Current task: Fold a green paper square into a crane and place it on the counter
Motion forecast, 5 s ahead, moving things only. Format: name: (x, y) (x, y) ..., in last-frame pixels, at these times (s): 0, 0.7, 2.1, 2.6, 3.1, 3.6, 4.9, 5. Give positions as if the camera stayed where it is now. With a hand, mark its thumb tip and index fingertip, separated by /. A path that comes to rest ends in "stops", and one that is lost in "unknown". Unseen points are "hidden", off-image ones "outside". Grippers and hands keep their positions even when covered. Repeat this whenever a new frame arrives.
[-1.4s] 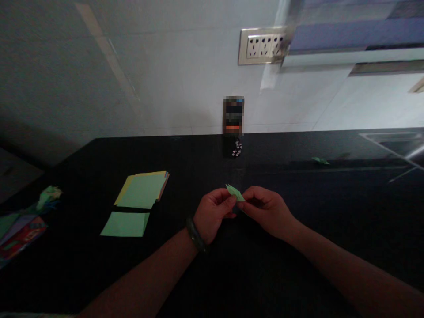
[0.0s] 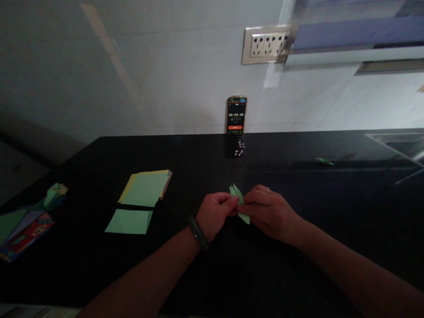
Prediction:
green folded paper crane: (239, 202) (238, 197) (237, 192) (239, 193) (239, 199) (237, 200) (231, 174) (234, 176)
left hand: (243, 199)/(241, 207) (241, 200)/(244, 209) (241, 198)/(241, 203) (240, 199)/(242, 201) (241, 197)/(240, 194) (239, 193)/(237, 200) (222, 185)/(222, 188) (217, 182)/(216, 181)
right hand: (246, 210)/(239, 213) (242, 205)/(242, 209) (242, 201)/(241, 204) (243, 200)/(243, 204) (243, 201)/(245, 209) (237, 208)/(246, 219) (238, 172)/(240, 173) (237, 174)/(237, 178)

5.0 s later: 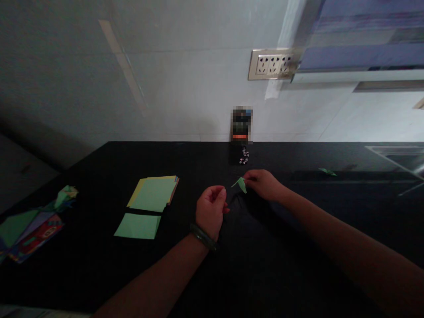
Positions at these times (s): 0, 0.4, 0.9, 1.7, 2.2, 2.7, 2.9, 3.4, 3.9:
green folded paper crane: (240, 184) (255, 210) (249, 203) (244, 199) (249, 200) (249, 200) (250, 200) (247, 196) (246, 198)
left hand: (226, 189)/(224, 188) (253, 210)/(247, 206) (253, 208)/(248, 208) (246, 202)/(244, 207) (251, 207)/(249, 203) (247, 207)/(244, 205) (250, 208)/(250, 207) (248, 205)/(248, 202) (247, 206)/(249, 203)
right hand: (244, 182)/(244, 186) (250, 214)/(245, 206) (248, 200)/(254, 209) (246, 209)/(244, 207) (250, 205)/(252, 210) (252, 206)/(254, 211) (253, 205)/(255, 211) (251, 206)/(246, 205) (251, 205)/(248, 207)

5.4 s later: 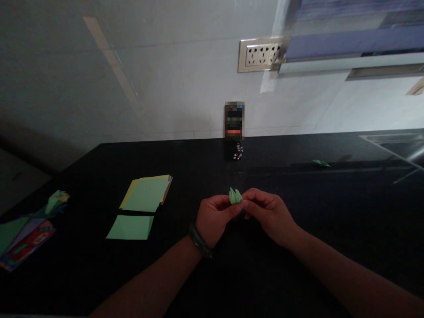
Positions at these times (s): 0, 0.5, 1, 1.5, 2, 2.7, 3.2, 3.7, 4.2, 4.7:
green folded paper crane: (235, 197) (235, 197) (240, 201) (246, 204) (245, 211) (245, 204) (236, 195) (240, 198) stops
left hand: (245, 206)/(243, 203) (242, 204)/(242, 205) (248, 208)/(247, 214) (248, 214)/(245, 221) (250, 215)/(248, 224) (249, 214)/(246, 223) (240, 201)/(239, 201) (246, 207)/(245, 206) stops
right hand: (242, 203)/(239, 206) (241, 204)/(242, 201) (240, 209)/(244, 209) (237, 213)/(246, 215) (242, 201)/(246, 208) (247, 192)/(253, 206) (246, 198)/(249, 199) (242, 205)/(246, 205) (245, 209)/(238, 210) (243, 204)/(240, 204)

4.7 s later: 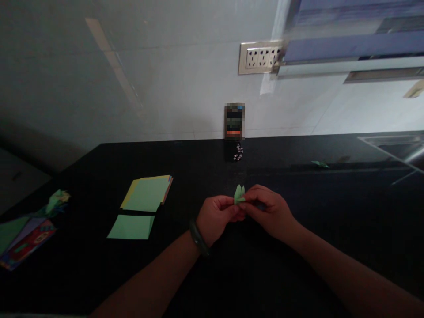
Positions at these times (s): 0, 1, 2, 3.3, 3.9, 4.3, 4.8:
left hand: (245, 207)/(244, 206) (238, 200)/(240, 211) (239, 200)/(235, 198) (241, 207)/(243, 209) (243, 208)/(241, 211) (246, 210)/(241, 212) (240, 207)/(243, 209)
right hand: (243, 204)/(240, 204) (248, 213)/(237, 214) (241, 202)/(246, 208) (241, 205)/(244, 204) (242, 207)/(239, 206) (244, 210)/(237, 211) (245, 213)/(237, 214)

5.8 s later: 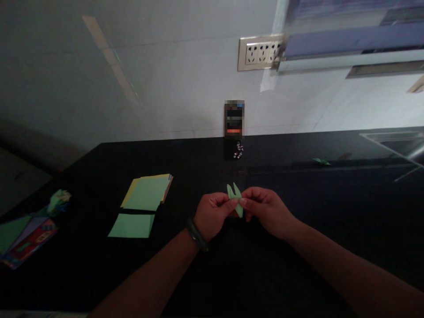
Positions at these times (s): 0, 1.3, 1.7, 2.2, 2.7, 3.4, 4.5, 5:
green folded paper crane: (237, 199) (242, 207) (242, 210) (242, 209) (242, 210) (244, 208) stops
left hand: (241, 201)/(242, 209) (235, 198)/(236, 201) (236, 201)/(237, 204) (236, 202)/(237, 203) (235, 201)/(237, 203) (240, 202)/(239, 202) stops

